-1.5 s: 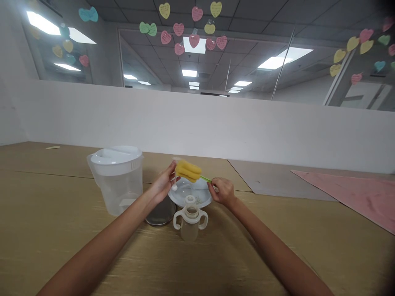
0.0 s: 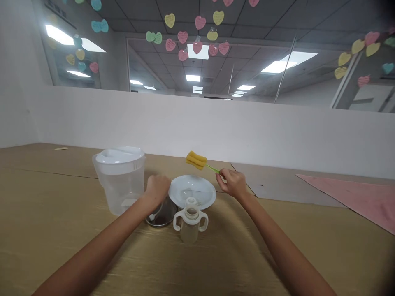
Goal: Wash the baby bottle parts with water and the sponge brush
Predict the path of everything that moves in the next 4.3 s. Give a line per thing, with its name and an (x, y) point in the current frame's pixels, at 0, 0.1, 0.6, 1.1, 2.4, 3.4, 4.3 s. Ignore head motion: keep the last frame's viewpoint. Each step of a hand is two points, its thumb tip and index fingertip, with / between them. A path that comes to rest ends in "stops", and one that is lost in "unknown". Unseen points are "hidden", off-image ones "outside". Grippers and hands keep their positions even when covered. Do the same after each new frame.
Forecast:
yellow sponge brush with green handle: (201, 163) (201, 162) (199, 166) (199, 167) (198, 170) (206, 164) (195, 178)
clear plastic bottle cap: (186, 194) (186, 194) (186, 192) (179, 165) (157, 198) stops
clear silicone bottle nipple: hidden hidden hidden hidden hidden (190, 182) (177, 173)
left hand: (182, 184)/(177, 189) (186, 188)/(184, 186) (184, 198)/(188, 185) (179, 173)/(181, 160) (160, 194)/(168, 191) (186, 182)/(183, 175) (174, 171)/(172, 170)
right hand: (219, 174)/(222, 178) (219, 174)/(221, 177) (217, 176)/(219, 178) (217, 176)/(217, 175) (217, 178)/(218, 179) (219, 177)/(219, 177) (215, 183)/(217, 184)

